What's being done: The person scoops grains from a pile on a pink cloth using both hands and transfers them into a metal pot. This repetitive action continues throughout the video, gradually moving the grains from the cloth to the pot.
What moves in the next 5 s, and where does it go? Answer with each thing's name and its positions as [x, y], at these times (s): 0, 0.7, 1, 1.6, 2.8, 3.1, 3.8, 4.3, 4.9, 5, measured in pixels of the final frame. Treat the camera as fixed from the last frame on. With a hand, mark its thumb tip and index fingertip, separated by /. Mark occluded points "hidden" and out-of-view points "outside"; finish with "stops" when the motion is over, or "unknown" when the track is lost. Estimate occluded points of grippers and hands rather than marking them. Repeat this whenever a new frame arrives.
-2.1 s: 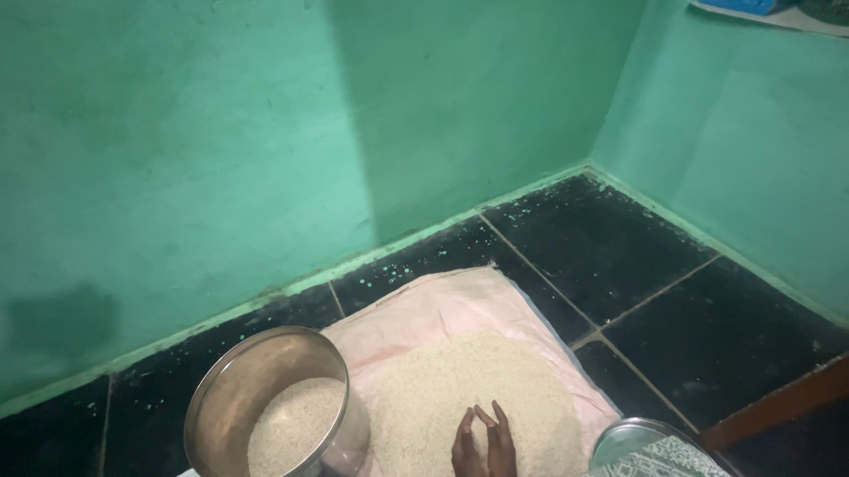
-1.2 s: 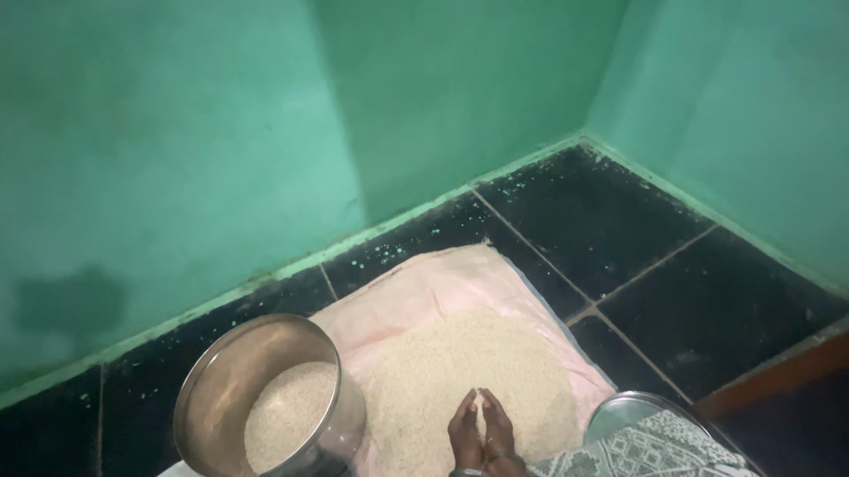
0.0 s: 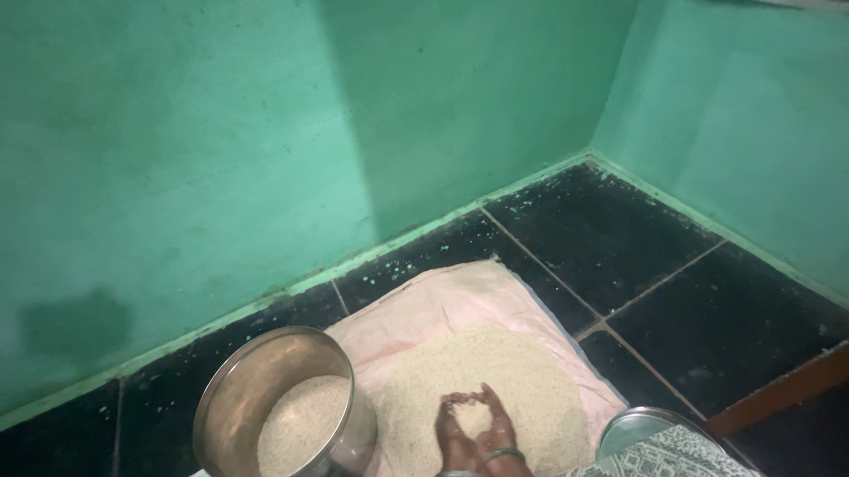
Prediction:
handful of rice grains: hidden hidden hidden hidden hidden hidden hidden [483, 423] [498, 415] [499, 411]
left hand: [443, 400]/[457, 400] [267, 376]/[281, 368] [271, 381]/[280, 380] [339, 349]/[319, 336] [469, 374]/[465, 354] [468, 375]/[464, 361] [477, 401]/[477, 394] [472, 404]/[480, 395] [479, 403]/[482, 398] [478, 401]/[480, 393]
right hand: [484, 389]/[475, 396] [285, 373]/[272, 372] [298, 364]/[280, 381] [355, 340]/[316, 346] [473, 373]/[473, 349] [474, 379]/[470, 362] [478, 404]/[478, 391] [489, 399]/[483, 393] [524, 396]/[507, 392] [524, 393]/[510, 391]

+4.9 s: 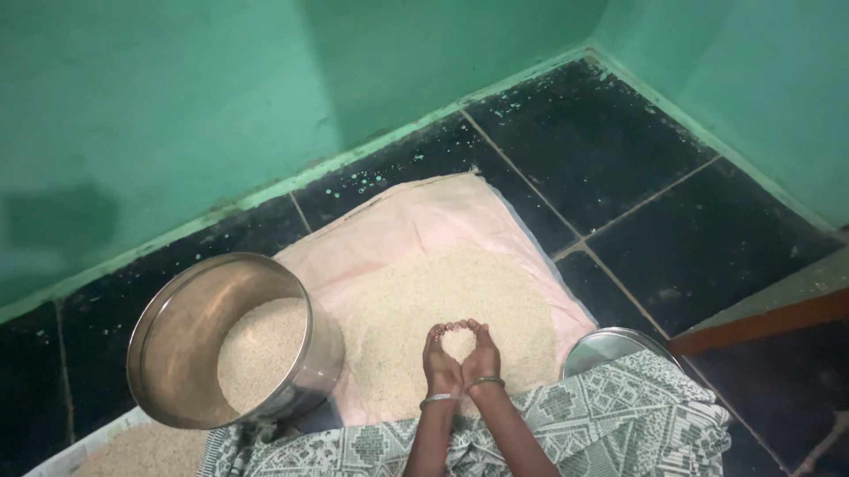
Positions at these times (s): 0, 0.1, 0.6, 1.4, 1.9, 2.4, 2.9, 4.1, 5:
handful of rice grains: [458, 343] [458, 340] [460, 339] [294, 314] hidden hidden hidden hidden hidden
handful of rice grains: hidden hidden hidden hidden hidden hidden hidden [451, 354] [421, 330]
left hand: [439, 331]/[443, 326] [438, 330]/[440, 322] [438, 324]/[442, 323] [257, 307]/[268, 295] [193, 331]/[198, 314] [248, 337]/[226, 305] [407, 320]/[416, 308] [409, 338]/[433, 323] [375, 317]/[403, 299]
right hand: [485, 326]/[469, 321] [486, 324]/[471, 320] [481, 321]/[478, 322] [327, 274]/[299, 276] [225, 306]/[221, 307] [240, 344]/[237, 332] [484, 299]/[475, 297] [468, 328]/[456, 321] [462, 299]/[446, 304]

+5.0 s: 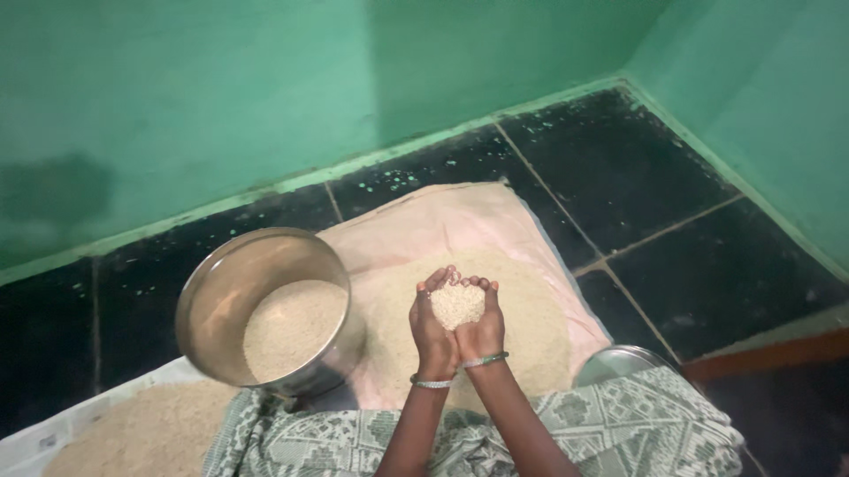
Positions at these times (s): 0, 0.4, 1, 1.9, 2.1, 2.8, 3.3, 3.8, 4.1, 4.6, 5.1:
handful of rice grains: [456, 305] [331, 292] hidden hidden hidden hidden hidden hidden hidden hidden hidden
handful of rice grains: hidden hidden hidden hidden hidden hidden [467, 341] [472, 327] [465, 315] [327, 289] hidden
left hand: [419, 285]/[445, 273] [290, 278]/[310, 261] [248, 307]/[252, 277] [307, 310]/[323, 242] [384, 295]/[399, 251] [454, 300]/[460, 293] [443, 322]/[451, 315] [448, 315]/[456, 301] [439, 300]/[450, 284] [280, 282]/[290, 250] [266, 306]/[268, 284]
right hand: [495, 283]/[480, 285] [369, 251]/[351, 258] [282, 278]/[268, 275] [320, 295]/[319, 245] [406, 288]/[411, 264] [481, 297]/[478, 283] [485, 323]/[486, 311] [497, 312]/[489, 302] [496, 298]/[488, 287] [357, 261]/[339, 240] [293, 285]/[282, 281]

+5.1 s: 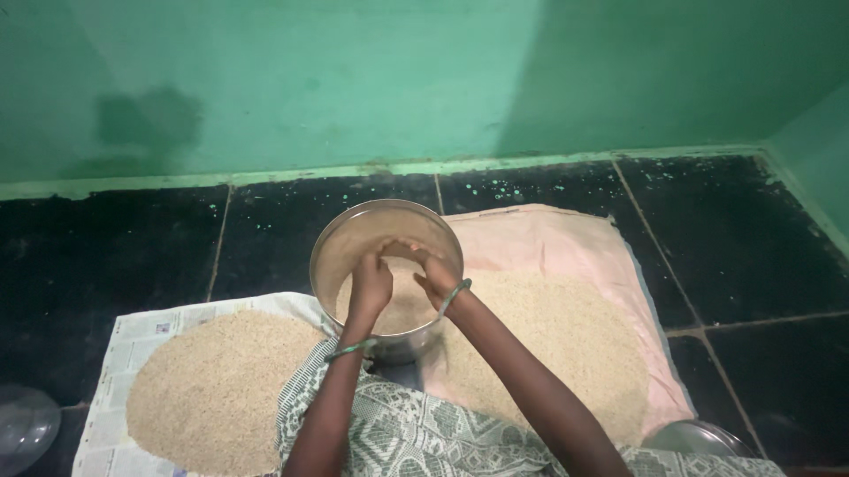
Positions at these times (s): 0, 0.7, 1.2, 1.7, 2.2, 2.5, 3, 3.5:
left hand: [382, 260]/[387, 241] [399, 248]/[392, 228] [458, 263]/[454, 235] [536, 311]/[529, 295] [536, 290]/[540, 264] [529, 276]/[530, 254] [539, 285]/[546, 269] [542, 327]/[545, 313]
right hand: [412, 248]/[401, 242] [407, 233]/[395, 228] [480, 263]/[467, 231] [556, 317]/[571, 304] [557, 293]/[567, 273] [548, 278]/[560, 254] [542, 292]/[550, 273] [542, 332]/[556, 314]

